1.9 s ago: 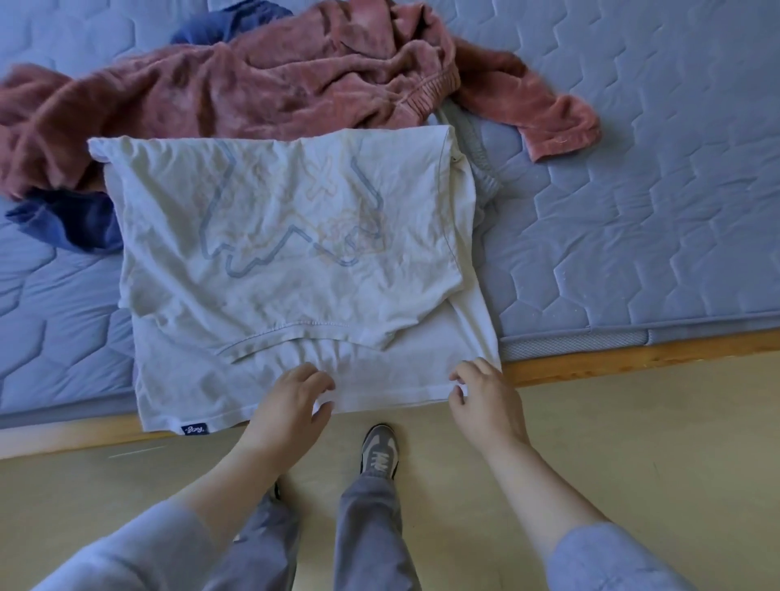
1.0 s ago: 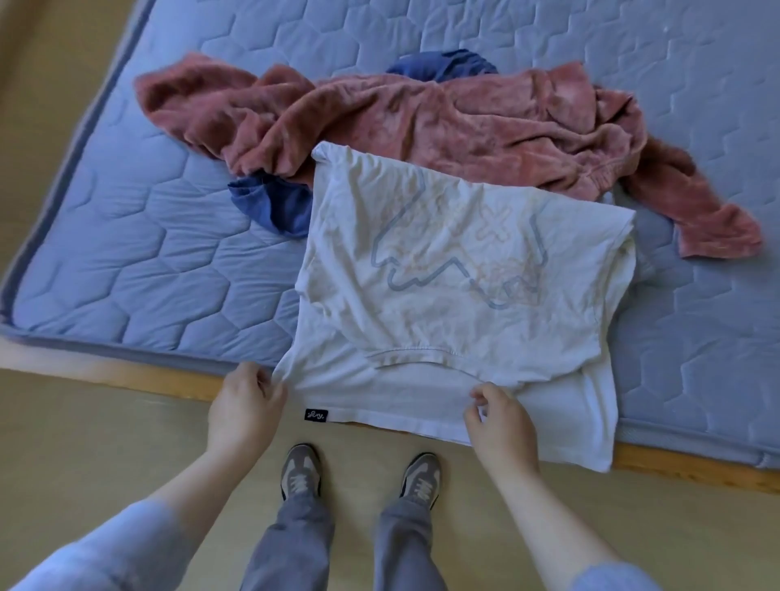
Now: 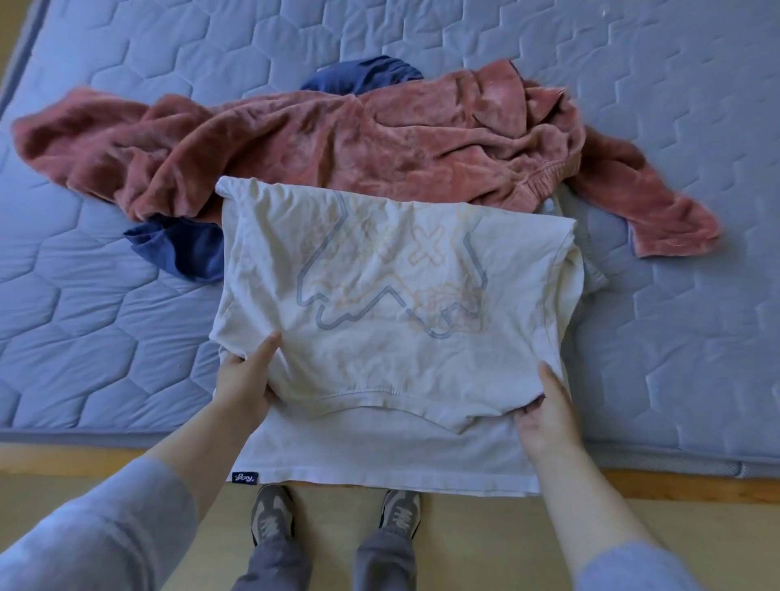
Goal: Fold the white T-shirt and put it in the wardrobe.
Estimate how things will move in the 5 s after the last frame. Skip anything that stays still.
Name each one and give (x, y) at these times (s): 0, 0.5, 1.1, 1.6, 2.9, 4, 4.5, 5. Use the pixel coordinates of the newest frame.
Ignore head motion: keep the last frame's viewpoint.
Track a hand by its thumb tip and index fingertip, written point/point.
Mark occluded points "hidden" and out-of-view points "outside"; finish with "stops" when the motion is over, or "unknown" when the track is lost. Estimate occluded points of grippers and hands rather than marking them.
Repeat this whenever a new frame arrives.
white T-shirt: (392, 335) (396, 332) (389, 346) (389, 350) (387, 352) (391, 404) (389, 409) (389, 414)
left hand: (277, 333)/(265, 331) (287, 330)/(277, 324) (304, 398)/(301, 386) (293, 431)/(280, 486) (311, 241)/(308, 212) (202, 376)/(225, 353) (235, 458)/(244, 437) (239, 438)/(231, 436)
right hand: (533, 364)/(526, 360) (501, 357)/(500, 353) (474, 408)/(468, 404) (494, 435)/(488, 472) (488, 253)/(495, 234) (595, 413)/(574, 382) (536, 475)/(510, 437) (508, 472)/(491, 439)

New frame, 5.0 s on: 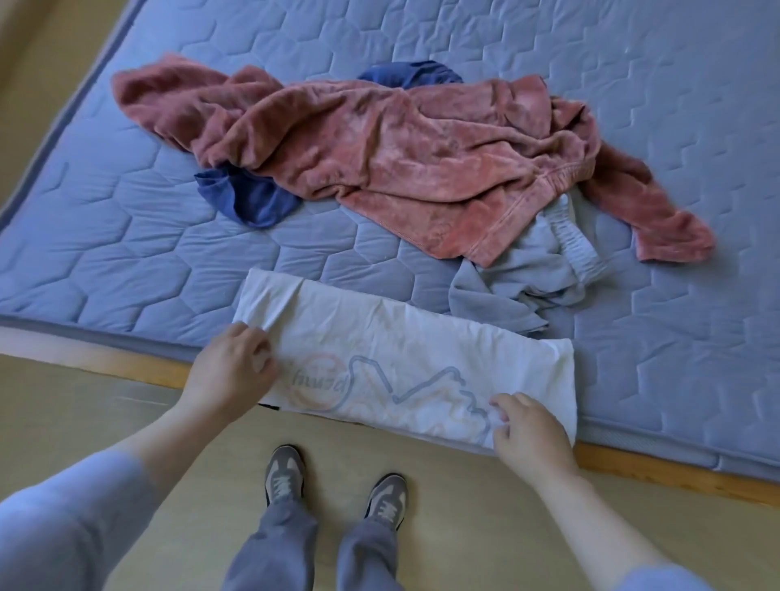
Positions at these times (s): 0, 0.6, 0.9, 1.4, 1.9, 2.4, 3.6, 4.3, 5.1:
white T-shirt: (400, 366) (389, 358) (388, 358) (389, 357) (392, 357) (420, 361) (489, 384) (489, 387) (515, 393)
left hand: (270, 356)/(263, 353) (258, 278)/(250, 286) (262, 279)/(253, 290) (251, 262)/(240, 280) (293, 304)/(283, 306) (366, 291)/(364, 302) (448, 362)/(451, 350) (451, 374)/(439, 354) (473, 338)/(458, 334)
right hand: (503, 423)/(490, 396) (410, 334)/(401, 313) (406, 332)/(398, 312) (420, 334)/(416, 317) (372, 342)/(380, 343) (437, 362)/(447, 347) (558, 414)/(575, 436) (576, 454)/(577, 439) (615, 387)/(602, 419)

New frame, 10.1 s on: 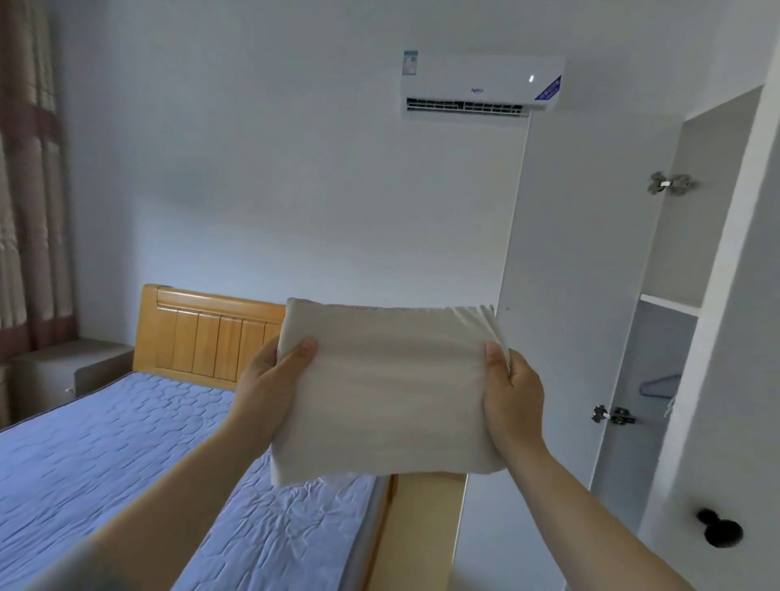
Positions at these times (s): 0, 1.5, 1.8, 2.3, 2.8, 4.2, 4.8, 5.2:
white T-shirt: (390, 390) (619, 302) (661, 283) (732, 267) outside outside stops
left hand: (310, 339)/(316, 340) (572, 278)/(578, 281) (619, 262)/(625, 263) (683, 253)/(689, 253) (739, 242)/(743, 241) outside outside outside
right hand: (495, 343)/(494, 379) (688, 269)/(685, 285) (736, 247)/(735, 266) outside outside outside outside outside

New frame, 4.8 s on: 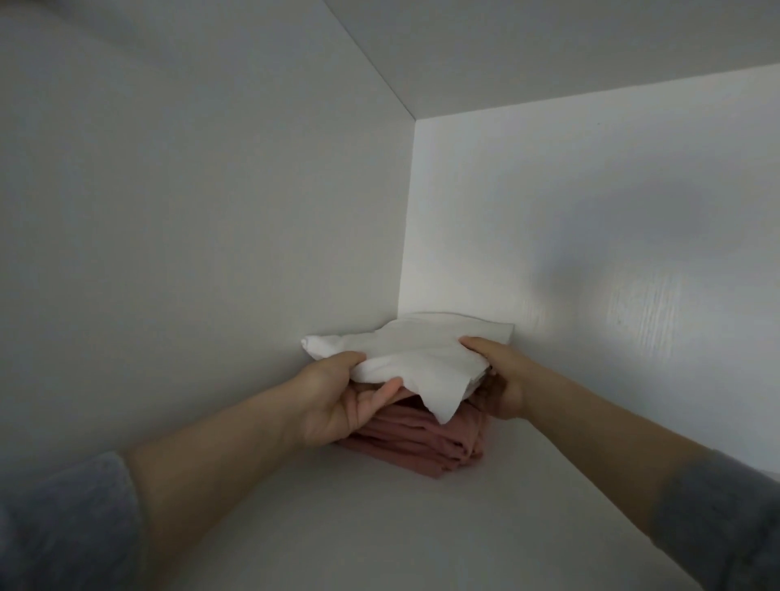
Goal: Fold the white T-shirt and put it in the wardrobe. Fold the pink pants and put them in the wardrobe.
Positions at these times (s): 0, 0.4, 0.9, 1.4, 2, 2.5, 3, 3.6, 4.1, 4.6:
white T-shirt: (420, 356) (416, 360) (419, 326) (420, 358) (415, 367) (395, 423) (395, 423) hidden hidden hidden
left hand: (373, 357)/(393, 373) (365, 349)/(375, 366) (365, 361)/(370, 341) (347, 385)/(359, 373) (348, 384)/(339, 402) (402, 446)/(395, 420) unknown
right hand: (453, 347)/(455, 358) (442, 342)/(449, 343) (453, 298)/(462, 279) (484, 318)/(476, 339) (484, 347)/(487, 359) (639, 373)/(638, 387) unknown

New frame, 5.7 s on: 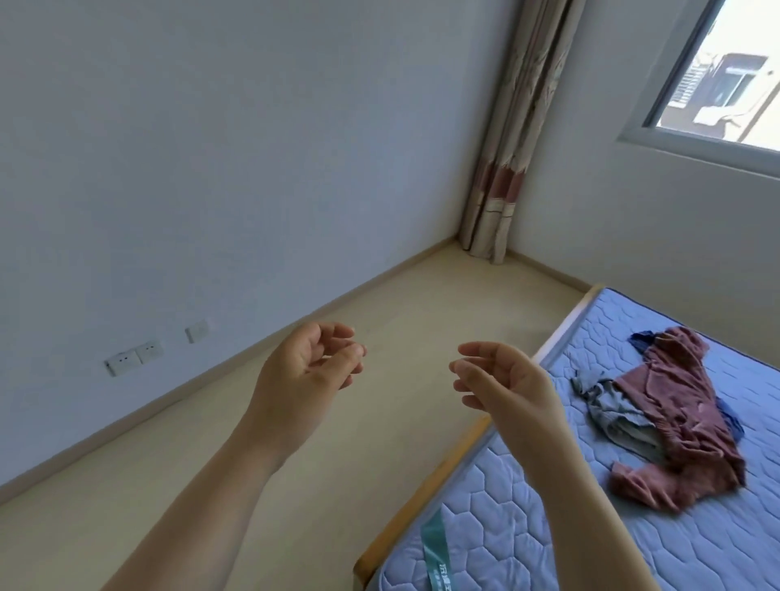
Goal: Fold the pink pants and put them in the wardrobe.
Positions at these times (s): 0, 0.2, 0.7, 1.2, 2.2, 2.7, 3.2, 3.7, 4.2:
left hand: (356, 344)/(356, 335) (375, 295)/(378, 286) (411, 218)/(413, 214) (454, 192)/(458, 187) (592, 210)/(596, 208) (634, 218)/(637, 217) (693, 253)/(699, 251) (680, 297)/(685, 297) (652, 341)/(656, 335)
right hand: (459, 365)/(459, 350) (451, 313)/(451, 300) (458, 241)/(460, 233) (484, 213)/(489, 209) (617, 237)/(621, 235) (647, 248)/(650, 246) (711, 288)/(713, 287) (691, 325)/(695, 323) (661, 355)/(666, 353)

